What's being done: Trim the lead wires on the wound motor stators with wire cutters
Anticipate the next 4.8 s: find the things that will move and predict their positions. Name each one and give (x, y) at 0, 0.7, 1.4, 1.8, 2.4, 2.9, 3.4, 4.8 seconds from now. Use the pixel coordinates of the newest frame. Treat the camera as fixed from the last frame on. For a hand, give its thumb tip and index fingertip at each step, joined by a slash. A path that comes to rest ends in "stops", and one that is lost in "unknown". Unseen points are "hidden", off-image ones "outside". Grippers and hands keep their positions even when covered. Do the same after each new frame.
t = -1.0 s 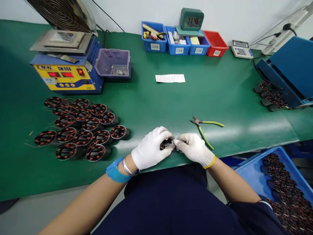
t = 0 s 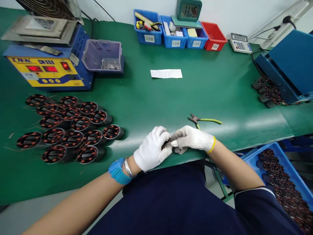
wound motor stator: (166, 143) (164, 144) (168, 159) (168, 155) (166, 160) (164, 150) (155, 153) (148, 136)
left hand: (170, 144)/(170, 142) (172, 156)/(164, 120) (164, 184)/(172, 169) (154, 135)/(162, 141) (168, 170)/(165, 148) (171, 157)/(167, 141) (157, 131)/(172, 144) (153, 134)/(154, 135)
right hand: (169, 147)/(171, 146) (170, 143)/(171, 145) (179, 156)/(179, 156) (179, 155)/(179, 158) (175, 158)/(177, 158) (174, 149)/(174, 151) (178, 154)/(172, 150) (208, 138)/(207, 128)

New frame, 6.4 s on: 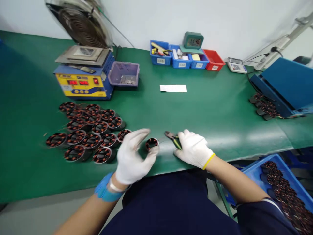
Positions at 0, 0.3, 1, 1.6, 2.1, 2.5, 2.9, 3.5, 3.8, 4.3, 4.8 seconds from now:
wound motor stator: (152, 145) (149, 149) (252, 110) stops
wound motor stator: (124, 136) (133, 139) (152, 146) (155, 142) (156, 144) (157, 144) (157, 144) (156, 144) (154, 144) stops
green-handled wire cutters: (175, 140) (180, 138) (174, 142) (199, 129) stops
right hand: (175, 150)/(180, 140) (146, 155)/(143, 142) (182, 156)/(183, 139) (175, 153)/(176, 140) (163, 154)/(167, 143) (161, 145)/(161, 132) (162, 146)/(159, 128) (165, 148)/(158, 131) (164, 147)/(158, 127) (159, 145)/(150, 129) (161, 147)/(154, 127)

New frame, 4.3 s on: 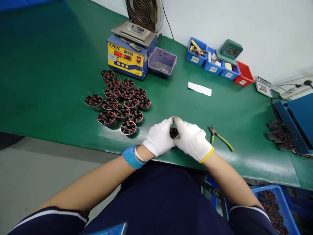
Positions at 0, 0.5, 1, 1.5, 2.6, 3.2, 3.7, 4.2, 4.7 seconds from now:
left hand: (178, 135)/(175, 118) (177, 136)/(175, 116) (177, 139)/(177, 116) (170, 140)/(176, 114) (182, 136)/(176, 115) (178, 141)/(175, 118) (176, 140)/(175, 118) stops
right hand: (180, 137)/(175, 119) (180, 139)/(179, 119) (184, 135)/(184, 125) (185, 144)/(189, 127) (184, 128)/(184, 129) (179, 131)/(176, 128) (178, 132)/(175, 131) (182, 129)/(181, 131) (175, 131)/(174, 128)

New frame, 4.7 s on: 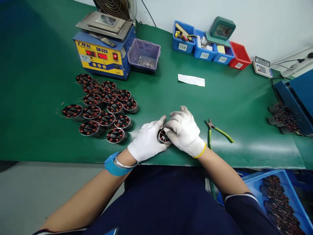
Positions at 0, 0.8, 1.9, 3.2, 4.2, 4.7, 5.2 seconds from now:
wound motor stator: (164, 136) (166, 137) (169, 139) (169, 140) (168, 139) (176, 143) (176, 155)
left hand: (169, 139)/(166, 117) (165, 142)/(169, 122) (170, 141)/(172, 137) (171, 140)/(173, 139) (174, 149)/(171, 122) (175, 153)/(177, 136) (169, 142)/(169, 144)
right hand: (168, 131)/(167, 128) (173, 142)/(172, 135) (173, 138)/(175, 142) (182, 128)/(178, 139) (175, 141)/(174, 145) (183, 152)/(182, 155) (185, 157)/(186, 162)

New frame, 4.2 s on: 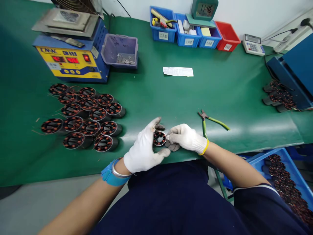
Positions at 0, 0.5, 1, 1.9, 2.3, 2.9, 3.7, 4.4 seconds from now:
wound motor stator: (159, 138) (168, 145) (171, 160) (163, 162) (156, 157) (151, 136) (154, 129) (153, 128)
green-handled wire cutters: (207, 121) (207, 121) (207, 121) (207, 121) (207, 121) (207, 121) (207, 118) (179, 137)
left hand: (167, 147)/(160, 120) (166, 152)/(167, 133) (154, 143)/(159, 144) (167, 153)/(175, 147) (174, 158)/(171, 143) (165, 141)/(158, 123) (164, 126)/(165, 129) (166, 125)/(166, 127)
right hand: (167, 139)/(167, 142) (174, 149)/(175, 152) (177, 154)/(179, 158) (178, 152)/(181, 157) (179, 152)/(176, 138) (204, 132)/(211, 117) (208, 125)/(209, 111) (180, 152)/(176, 138)

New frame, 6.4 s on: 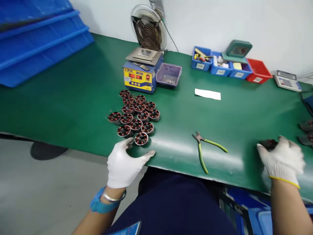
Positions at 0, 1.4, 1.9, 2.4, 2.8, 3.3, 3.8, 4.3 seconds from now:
wound motor stator: (268, 145) (290, 149) stops
wound motor stator: (142, 140) (176, 144) (176, 145) (176, 146) (178, 144) (178, 144) (177, 144) (181, 146)
left hand: (151, 150)/(131, 138) (180, 148)/(175, 138) (182, 150)/(176, 141) (174, 152)/(172, 123) (177, 155)/(164, 120) (177, 159)/(166, 121) (179, 146)/(178, 133) (187, 153)/(177, 134)
right hand: (255, 141)/(272, 134) (184, 144)/(182, 140) (190, 145)/(190, 147) (183, 167)/(182, 151) (184, 162)/(187, 147) (185, 157)/(189, 153) (185, 145)/(187, 150) (188, 149)/(187, 140)

